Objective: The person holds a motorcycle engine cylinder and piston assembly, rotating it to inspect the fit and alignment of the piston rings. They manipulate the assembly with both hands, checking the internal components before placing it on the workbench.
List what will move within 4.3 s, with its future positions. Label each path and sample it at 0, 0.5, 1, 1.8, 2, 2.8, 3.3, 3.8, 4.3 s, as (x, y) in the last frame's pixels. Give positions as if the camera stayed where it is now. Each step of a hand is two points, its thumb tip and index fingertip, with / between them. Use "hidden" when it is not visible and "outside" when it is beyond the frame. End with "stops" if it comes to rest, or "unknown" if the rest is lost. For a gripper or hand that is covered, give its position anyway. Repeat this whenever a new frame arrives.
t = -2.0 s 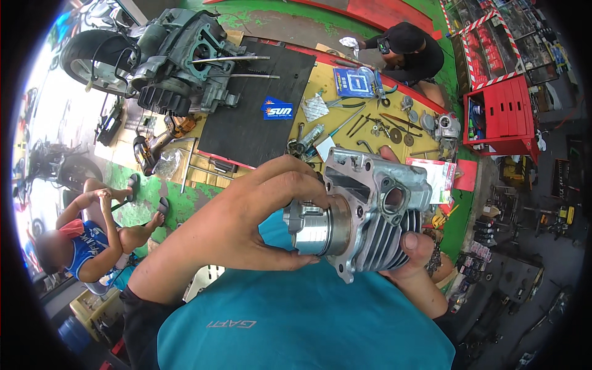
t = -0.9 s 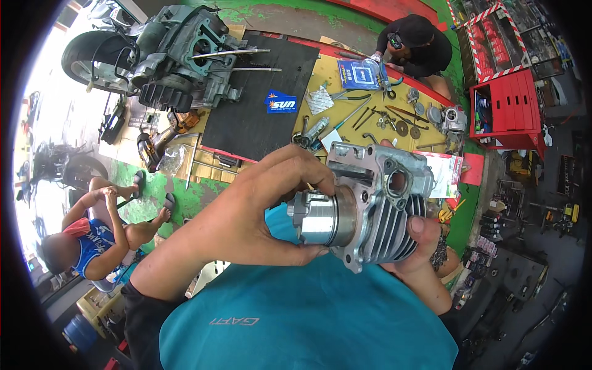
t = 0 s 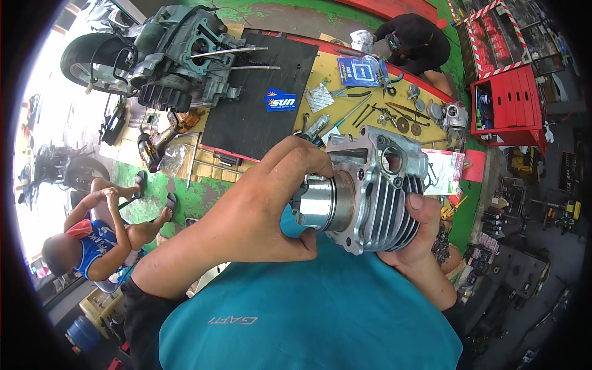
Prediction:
finned aluminum engine cylinder: (377, 191) (375, 190) (373, 196) (388, 187) (385, 185) (381, 179) (384, 182) (385, 184) (391, 185)
silver piston with rings: (314, 202) (312, 201) (312, 209) (332, 201) (329, 198) (320, 180) (322, 184) (320, 194) (325, 198)
left hand: (307, 229)/(330, 172) (309, 226)/(329, 169) (304, 231)/(326, 174) (308, 224)/(349, 167) (302, 214)/(341, 167) (300, 203)/(336, 150) (305, 202)/(344, 153) (305, 207)/(344, 166) (303, 208)/(345, 173)
right hand: (415, 195)/(363, 169) (411, 198)/(363, 173) (409, 204)/(362, 176) (431, 185)/(383, 164) (429, 179)/(383, 166) (420, 155)/(380, 153) (425, 162)/(382, 157) (426, 169)/(384, 164) (433, 201)/(398, 157)

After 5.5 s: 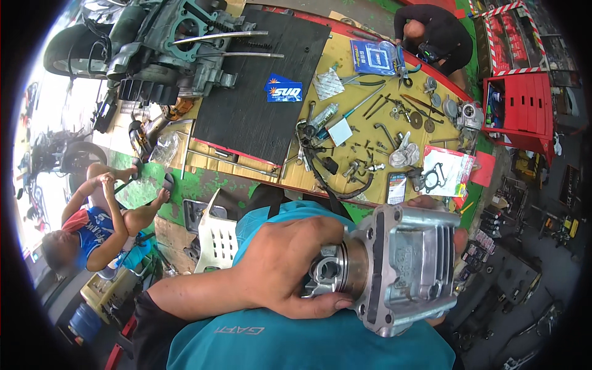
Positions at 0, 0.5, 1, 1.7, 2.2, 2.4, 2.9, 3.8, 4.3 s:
finned aluminum engine cylinder: (405, 268) (404, 266) (400, 253) (401, 227) (396, 225) (396, 226) (396, 228) (394, 217) (396, 192)
silver piston with rings: (326, 270) (324, 263) (323, 248) (329, 227) (325, 231) (323, 231) (323, 231) (330, 209) (338, 186)
left hand: (345, 297)/(339, 235) (339, 286)/(336, 230) (337, 272)/(335, 218) (340, 250)/(330, 201) (334, 248)/(329, 202) (334, 247)/(326, 204) (335, 243)/(326, 206) (333, 218)/(325, 191) (338, 200)/(350, 156)
right hand: (457, 236)/(403, 205) (469, 236)/(412, 195) (462, 216)/(410, 184) (461, 221)/(410, 179) (460, 231)/(408, 175) (457, 231)/(407, 171) (453, 233)/(406, 166) (429, 253)/(411, 158) (431, 202)/(394, 166)

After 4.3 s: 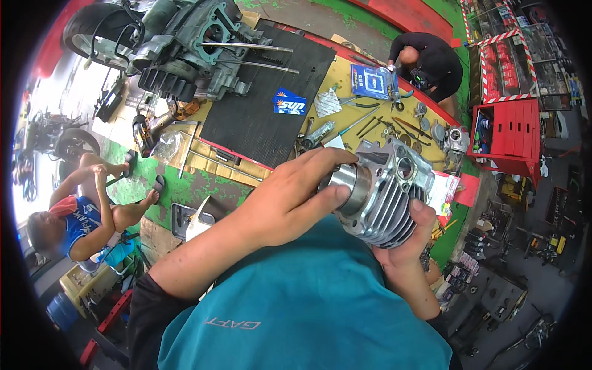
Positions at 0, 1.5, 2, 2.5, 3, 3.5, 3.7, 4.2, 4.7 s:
finned aluminum engine cylinder: (387, 194) (388, 208) (387, 207) (389, 212) (388, 218) (390, 222) (390, 224) (384, 209) (380, 208)
silver piston with rings: (339, 182) (334, 206) (330, 205) (329, 211) (328, 218) (327, 226) (325, 228) (333, 215) (328, 211)
left hand: (339, 193)/(350, 159) (311, 234)/(346, 174) (310, 230)/(344, 173) (307, 236)/(342, 179) (311, 243)/(346, 182) (310, 245)/(345, 198) (312, 246)/(347, 198) (307, 229)/(349, 186) (304, 231)/(344, 184)
right hand: (417, 201)/(385, 173) (423, 217)/(387, 186) (422, 217)/(388, 187) (426, 225)/(387, 188) (427, 232)/(393, 185) (421, 249)/(407, 170) (418, 250)/(407, 170) (430, 209)/(389, 185) (427, 203)/(385, 184)

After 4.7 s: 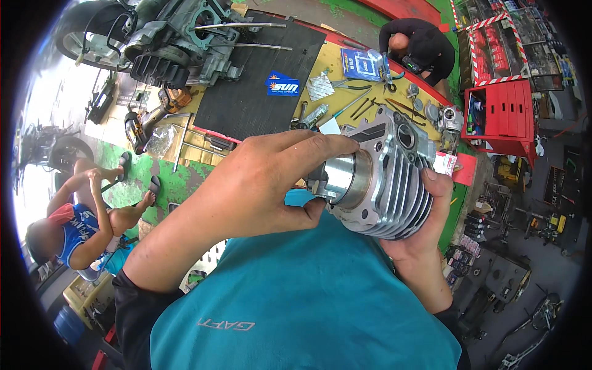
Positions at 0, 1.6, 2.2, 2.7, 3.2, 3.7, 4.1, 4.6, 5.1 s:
finned aluminum engine cylinder: (385, 176) (400, 184) (405, 192) (404, 203) (403, 200) (404, 201) (407, 196) (416, 193) (419, 204)
silver piston with rings: (333, 178) (354, 194) (344, 189) (340, 198) (338, 202) (341, 206) (343, 201) (358, 194) (351, 216)
left hand: (309, 202)/(347, 148) (325, 212)/(368, 161) (339, 235)/(368, 163) (354, 215)/(347, 167) (354, 214)/(358, 168) (358, 217)/(361, 174) (360, 213)/(364, 171) (369, 225)/(361, 144) (356, 250)/(362, 175)
right hand: (432, 167)/(387, 150) (445, 166)/(398, 151) (449, 202)/(405, 163) (436, 235)/(413, 147) (427, 233)/(411, 146) (429, 235)/(413, 147) (429, 231)/(414, 145) (441, 234)/(423, 141) (441, 219)/(412, 138)

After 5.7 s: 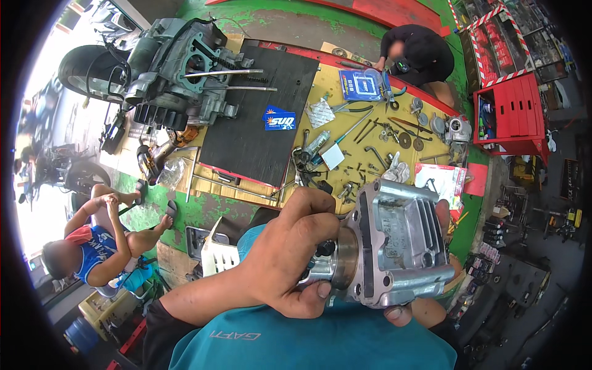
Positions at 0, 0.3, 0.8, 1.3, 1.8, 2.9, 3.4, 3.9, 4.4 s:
finned aluminum engine cylinder: (396, 244) (396, 240) (397, 238) (395, 229) (393, 225) (383, 231) (380, 233) (377, 234) (380, 241)
silver piston with rings: (320, 260) (321, 260) (330, 263) (335, 267) (336, 260) (320, 252) (316, 244) (313, 244) (309, 249)
left hand: (325, 287)/(341, 227) (326, 283)/(342, 224) (333, 282)/(347, 226) (343, 278)/(352, 226) (347, 274)/(345, 218) (327, 262)/(340, 221) (326, 256)/(331, 213) (325, 255)/(328, 214) (321, 271)/(315, 211)
right hand: (419, 249)/(389, 172) (421, 244)/(387, 174) (421, 228)/(378, 175) (423, 208)/(374, 177) (422, 206)/(368, 179) (424, 264)/(382, 171) (424, 261)/(381, 175) (425, 259)/(380, 178) (434, 263)/(389, 183)

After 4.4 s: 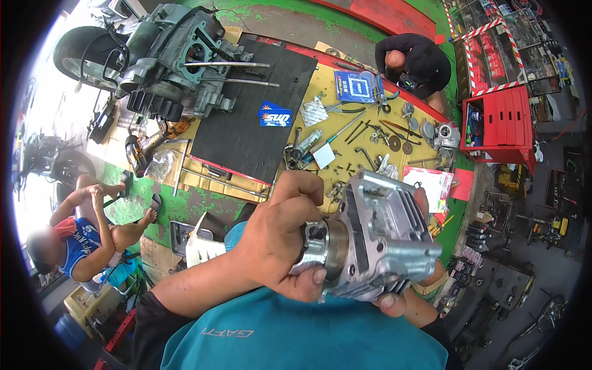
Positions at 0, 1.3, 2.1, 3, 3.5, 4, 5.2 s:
finned aluminum engine cylinder: (381, 240) (382, 263) (381, 268) (389, 290) (386, 294) (384, 297) (392, 287)
silver piston with rings: (313, 247) (303, 265) (303, 267) (304, 274) (301, 277) (297, 281) (316, 273)
left hand: (324, 270)/(320, 208) (312, 295)/(319, 232) (308, 292)/(323, 235) (310, 317)/(321, 244) (308, 316)/(313, 246) (300, 317)/(315, 249) (324, 294)/(332, 241)
right hand: (435, 261)/(390, 184) (443, 275)/(401, 207) (454, 252)/(399, 207) (423, 316)/(428, 238) (401, 283)/(424, 267) (390, 294)/(419, 281) (458, 295)/(425, 220)

